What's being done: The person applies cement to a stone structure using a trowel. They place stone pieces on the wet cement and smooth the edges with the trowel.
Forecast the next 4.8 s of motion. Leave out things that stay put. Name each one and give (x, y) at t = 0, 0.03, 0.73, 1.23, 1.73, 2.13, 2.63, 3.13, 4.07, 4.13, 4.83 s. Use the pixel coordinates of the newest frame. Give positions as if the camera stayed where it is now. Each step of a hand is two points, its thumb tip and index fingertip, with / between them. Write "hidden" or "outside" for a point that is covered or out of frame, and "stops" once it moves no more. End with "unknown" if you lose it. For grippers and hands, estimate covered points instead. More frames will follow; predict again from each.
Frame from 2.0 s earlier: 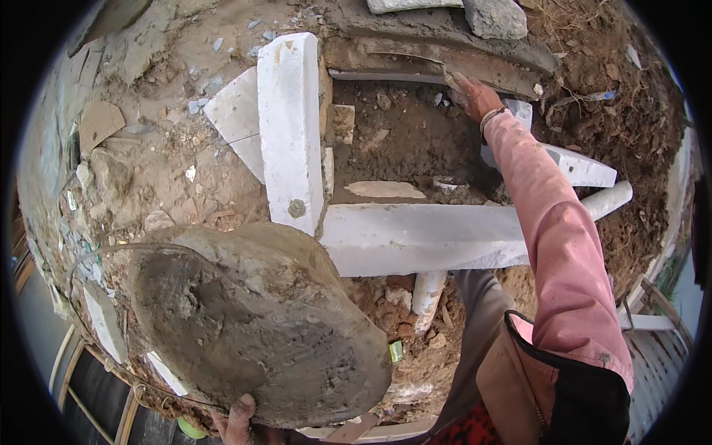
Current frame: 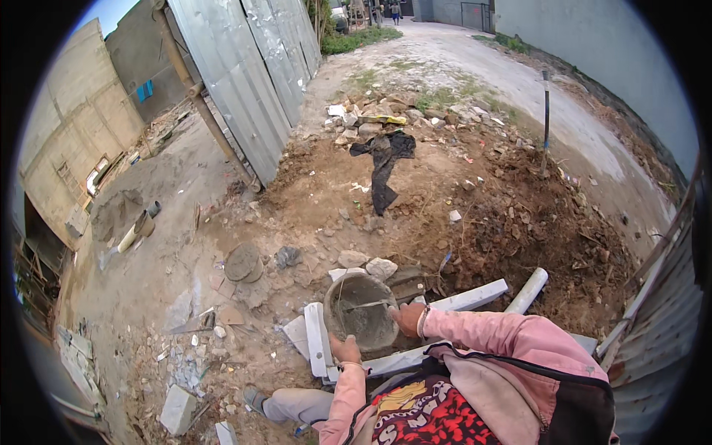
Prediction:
cement-coated bucket with wire handle: (362, 313) (363, 313) (370, 315) (349, 326) (302, 355) (296, 368) (296, 369) (297, 368) (303, 365) (301, 365) (298, 348)
wooden-handled trowel: (380, 303) (377, 297) (378, 338) (365, 329) (354, 314) (351, 307) (360, 306) (360, 310) (346, 321) (346, 321) (320, 333)
left hand: (352, 338)/(329, 327) (353, 337)/(331, 325) (362, 341)/(342, 327) (343, 353)/(332, 343) (297, 375)/(286, 372) (292, 386)/(280, 381) (288, 387)/(284, 386) (289, 382)/(281, 380) (293, 379)/(286, 376) (292, 378)/(284, 375) (294, 367)/(284, 363)
right hand: (401, 324)/(396, 315) (399, 319)/(396, 309) (387, 341)/(389, 346) (392, 329)/(385, 334) (372, 314)/(369, 316) (361, 315)/(358, 308) (369, 322)/(367, 311) (368, 329)/(369, 318) (352, 327)/(355, 329) (355, 325)/(358, 328) (347, 340)/(334, 330)

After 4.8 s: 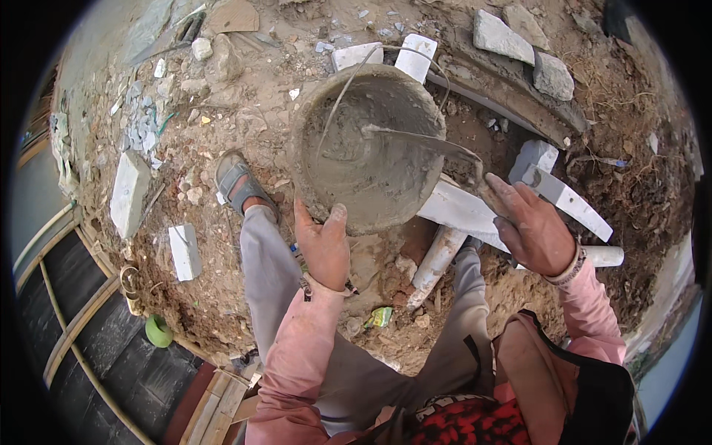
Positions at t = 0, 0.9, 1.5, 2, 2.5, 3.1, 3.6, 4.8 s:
cement-coated bucket with wire handle: (368, 150) (387, 139) (380, 150) (365, 169) (360, 174) (353, 180) (357, 179) (359, 174)
wooden-handled trowel: (451, 149) (428, 142) (454, 201) (501, 98) (525, 125) (458, 100) (461, 95) (452, 91)
left hand: (340, 208)/(313, 180) (360, 197)/(330, 164) (354, 204)/(333, 179) (338, 221)/(320, 198) (335, 227)/(316, 207) (332, 229)/(303, 203) stops
right hand: (504, 224)/(494, 177) (449, 224)/(446, 182) (518, 242)/(488, 222) (519, 129)/(518, 109) (518, 156)/(527, 141) (458, 116)/(453, 115) (455, 116)/(463, 114) (456, 114)/(461, 112)

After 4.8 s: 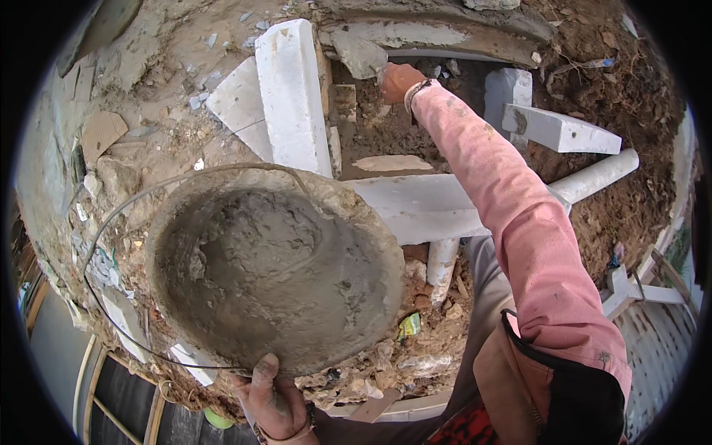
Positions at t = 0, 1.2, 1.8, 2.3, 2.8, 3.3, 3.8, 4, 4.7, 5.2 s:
cement-coated bucket with wire handle: (274, 270) (252, 245) (239, 253) (256, 245) (267, 226) (298, 234) (291, 228) (298, 230) (306, 213) (317, 197)
wooden-handled trowel: (367, 61) (313, 208) (305, 232) (320, 281) (472, 236) (531, 55) (541, 56) (538, 64) (566, 100) (512, 235)
left hand: (269, 364)/(231, 334) (266, 328)/(224, 304) (266, 326)/(223, 300) (291, 319)/(222, 293) (272, 319)/(239, 292) (297, 322)/(265, 304) (291, 324)/(261, 308) (293, 321)/(268, 305) (302, 315)/(267, 287) (298, 304)/(265, 271)
right hand: (385, 87)/(391, 80) (433, 271)/(377, 225) (405, 280)/(350, 251) (381, 322)/(352, 283) (576, 280)/(525, 234) (555, 80)/(546, 64) (560, 91)/(558, 81) (537, 85)/(543, 82) (580, 150)/(563, 128) (556, 252)/(552, 238)

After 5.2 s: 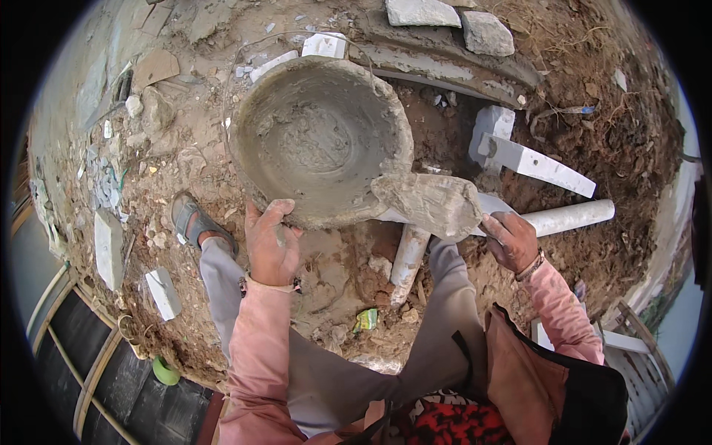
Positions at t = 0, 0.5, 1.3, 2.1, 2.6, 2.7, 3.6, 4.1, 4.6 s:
cement-coated bucket with wire handle: (320, 142) (311, 150) (293, 175) (281, 191) (289, 187) (287, 188) (285, 184) stops
wooden-handled trowel: (454, 211) (410, 149) (473, 138) (472, 108) (496, 106) (500, 105) (485, 99) (439, 99) (481, 108)
left hand: (286, 208)/(269, 185) (283, 214)/(254, 184) (272, 241)/(244, 213) (257, 249)/(241, 232) (261, 242)/(245, 225) (261, 242)/(246, 225) (262, 240)/(239, 216) stops
right hand: (494, 237)/(484, 214) (482, 182)/(450, 148) (476, 183)/(474, 167) (457, 127)/(473, 121) (483, 120)/(496, 119) (487, 117)/(499, 118) (478, 116)/(488, 111) (435, 129)/(440, 116) (473, 135)/(479, 124)

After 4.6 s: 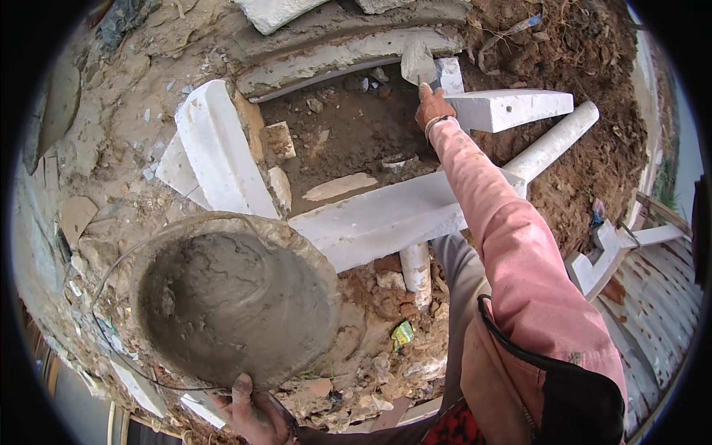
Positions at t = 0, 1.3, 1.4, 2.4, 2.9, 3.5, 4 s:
cement-coated bucket with wire handle: (235, 301) (223, 314) (222, 314) (195, 317) (177, 322) (124, 346) (125, 374)
wooden-handled trowel: (419, 71) (354, 81) (347, 80) (370, 114) (184, 326) (153, 407) (187, 383)
left hand: (244, 380)/(214, 359) (234, 399)/(203, 377) (233, 400)/(202, 377) (228, 394)/(195, 372) (216, 382)/(182, 363) (193, 404)/(152, 386) (185, 419)/(148, 404)
right hand: (425, 106)/(425, 91) (357, 114)/(364, 99) (350, 117)/(358, 101) (431, 167)/(418, 121) (276, 317)/(195, 296) (224, 443)/(232, 430) (251, 423)/(252, 383)

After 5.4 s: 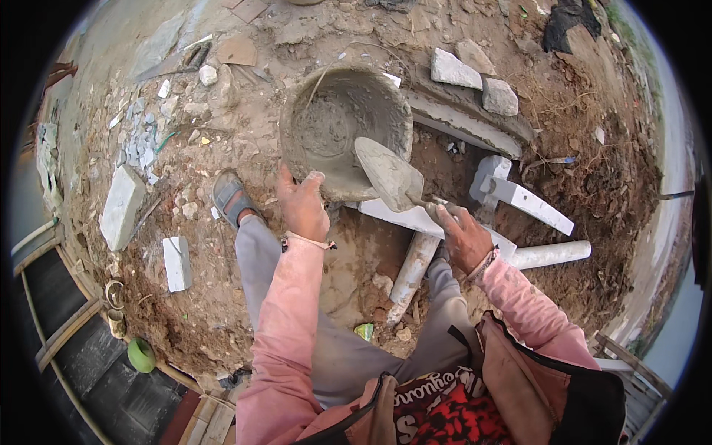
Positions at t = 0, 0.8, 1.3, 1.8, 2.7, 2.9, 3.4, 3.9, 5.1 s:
cement-coated bucket with wire handle: (346, 131) (356, 141) (323, 134) (302, 142) (316, 142) (329, 144) (329, 146) (326, 145) (346, 136)
wooden-handled trowel: (405, 189) (407, 188) (399, 209) (434, 131) (398, 97) (406, 95) (412, 111) (419, 131) (387, 171)
left hand: (320, 175)/(300, 152) (320, 177)/(300, 147) (302, 177)/(284, 157) (280, 192)/(260, 172) (290, 209)/(290, 191) (299, 210)/(302, 190) (302, 197)/(290, 176) (299, 201)/(287, 174) (316, 182)/(305, 163)
right hand: (454, 233)/(443, 207) (454, 207)/(438, 200) (439, 235)/(423, 241) (447, 162)/(441, 155) (402, 110)/(410, 116) (412, 116)/(419, 116) (420, 135)/(428, 128) (441, 164)/(443, 150) (432, 205)/(414, 188)

